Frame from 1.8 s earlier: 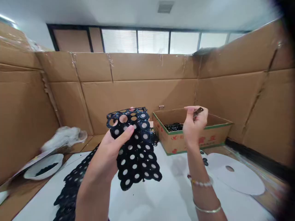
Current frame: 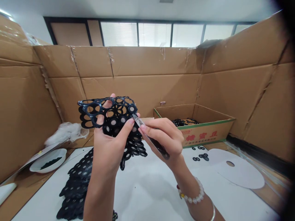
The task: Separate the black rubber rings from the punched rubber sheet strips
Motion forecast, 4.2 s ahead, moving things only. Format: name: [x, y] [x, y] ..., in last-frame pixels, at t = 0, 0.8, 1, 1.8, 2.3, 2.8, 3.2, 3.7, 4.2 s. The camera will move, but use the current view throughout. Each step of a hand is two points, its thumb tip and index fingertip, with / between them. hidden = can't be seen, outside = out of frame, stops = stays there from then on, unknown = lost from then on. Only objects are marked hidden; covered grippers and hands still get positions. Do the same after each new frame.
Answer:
black punched rubber sheet: [115, 123] [127, 116] [138, 124] [157, 138] [162, 135] [121, 126] [136, 126] [138, 127] [136, 130]
slim metal blade tool: [150, 137] [156, 134] [164, 125] [202, 102] [244, 109] [195, 107] [180, 131] [152, 153] [153, 156]
black rubber ring: [132, 109] [146, 110] [153, 111] [177, 111] [196, 111] [181, 112] hidden hidden hidden
black rubber ring: hidden hidden hidden hidden [151, 120] [106, 113] [119, 113] [124, 119] [123, 121]
left hand: [137, 115]/[116, 96] [150, 120]/[137, 98] [155, 124]/[147, 106] [163, 131]/[163, 125] [166, 133]/[162, 130] [123, 117]/[118, 115] [134, 126]/[134, 112] [133, 130]/[141, 112] [132, 134]/[137, 114]
right hand: [142, 130]/[141, 132] [148, 123]/[145, 124] [150, 119]/[152, 122] [188, 100]/[191, 103] [234, 97]/[234, 106] [187, 104]/[188, 105] [156, 122]/[159, 124] [137, 137]/[135, 144] [137, 139]/[136, 146]

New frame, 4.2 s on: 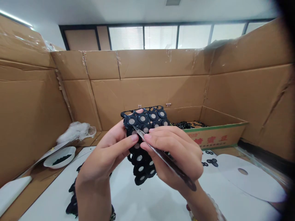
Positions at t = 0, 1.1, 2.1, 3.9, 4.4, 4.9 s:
black punched rubber sheet: [144, 130] [139, 149] [137, 145] [152, 144] [156, 144] [162, 145]
slim metal blade tool: [162, 157] [172, 155] [160, 160] [274, 107] [218, 136] [232, 116]
black rubber ring: [132, 122] [134, 119] [131, 117] [224, 101] hidden hidden
left hand: [140, 134]/[145, 115] [138, 141]/[132, 133] [134, 131]/[127, 113] [146, 130]/[146, 113] unknown
right hand: [146, 139]/[145, 146] [151, 139]/[151, 142] [145, 145]/[142, 148] [242, 97]/[246, 109] [214, 119]/[213, 115] [227, 112]/[219, 121]

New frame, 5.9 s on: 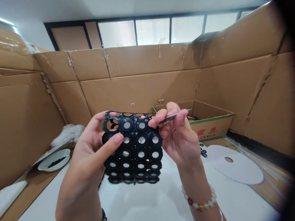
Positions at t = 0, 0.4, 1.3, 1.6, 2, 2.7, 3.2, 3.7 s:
black punched rubber sheet: [135, 144] [136, 148] [133, 154] [130, 155] [130, 152] [127, 137] [125, 136] [131, 132]
slim metal blade tool: [171, 118] [177, 117] [174, 116] [167, 118] [169, 119] [170, 123] [169, 124] [165, 123]
left hand: [127, 134]/[117, 115] [129, 134]/[125, 123] [127, 135]/[123, 114] [120, 134]/[116, 115] [122, 135]/[114, 107] [128, 131]/[121, 113] [128, 129]/[121, 114] [132, 125]/[123, 106]
right hand: [174, 106]/[174, 126] [187, 106]/[187, 123] [182, 104]/[181, 121] [173, 107]/[169, 123] [176, 106]/[171, 125] [178, 111]/[175, 126] [176, 113]/[174, 127] [173, 105]/[173, 125]

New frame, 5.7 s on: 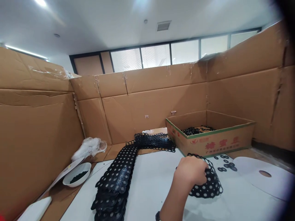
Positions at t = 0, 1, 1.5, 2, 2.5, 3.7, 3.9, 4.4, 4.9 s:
black punched rubber sheet: [206, 178] [197, 172] [195, 171] [169, 137] [164, 134] [171, 131] [171, 136] [172, 143] [163, 136]
slim metal blade tool: hidden hidden hidden [196, 199] [199, 125] [195, 147] [193, 137] [206, 127] [203, 132]
left hand: [209, 177]/[206, 173] [199, 170]/[196, 164] [198, 165]/[195, 160] [158, 128]/[160, 126] [158, 124]/[159, 125] [178, 136]/[173, 113] [178, 135]/[170, 113] [175, 140]/[172, 119] [164, 125]/[150, 113]

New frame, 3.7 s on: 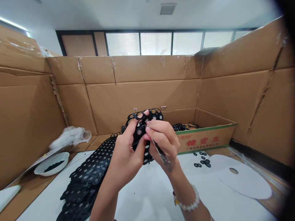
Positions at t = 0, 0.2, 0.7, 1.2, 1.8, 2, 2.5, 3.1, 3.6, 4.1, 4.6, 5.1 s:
black punched rubber sheet: [143, 130] [144, 134] [143, 143] [135, 135] [126, 132] [123, 130] [124, 129] [137, 127] [139, 133] [128, 131] [129, 131] [130, 134]
slim metal blade tool: [160, 150] [164, 138] [177, 129] [171, 135] [152, 143] [149, 147] [149, 146] [157, 137] [179, 148] [173, 145] [165, 159] [159, 156]
left hand: [150, 136]/[148, 110] [151, 134]/[147, 110] [147, 139]/[148, 117] [136, 122]/[124, 107] [136, 123]/[121, 107] [133, 122]/[118, 107] [138, 124]/[124, 107] [148, 127]/[142, 110] [154, 133]/[143, 112] [143, 128]/[124, 109] [148, 133]/[130, 109] [150, 135]/[135, 111]
right hand: [149, 133]/[143, 136] [147, 126]/[149, 132] [157, 124]/[155, 128] [147, 127]/[149, 131] [138, 133]/[135, 136] [138, 134]/[134, 137] [140, 132]/[136, 135] [149, 122]/[147, 131] [162, 130]/[158, 130] [151, 131]/[148, 133] [151, 134]/[146, 145] [148, 135]/[144, 138]

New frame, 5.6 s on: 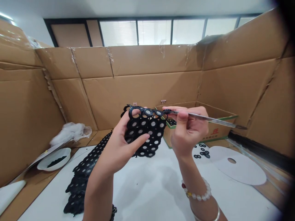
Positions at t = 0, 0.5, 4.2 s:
black punched rubber sheet: [144, 130] [144, 137] [166, 116]
slim metal blade tool: [207, 118] [194, 109] [196, 117]
left hand: [150, 134]/[144, 111] [143, 123]/[142, 111] [124, 129]/[130, 134]
right hand: [180, 109]/[175, 113] [168, 108]/[167, 115] [177, 99]/[170, 101]

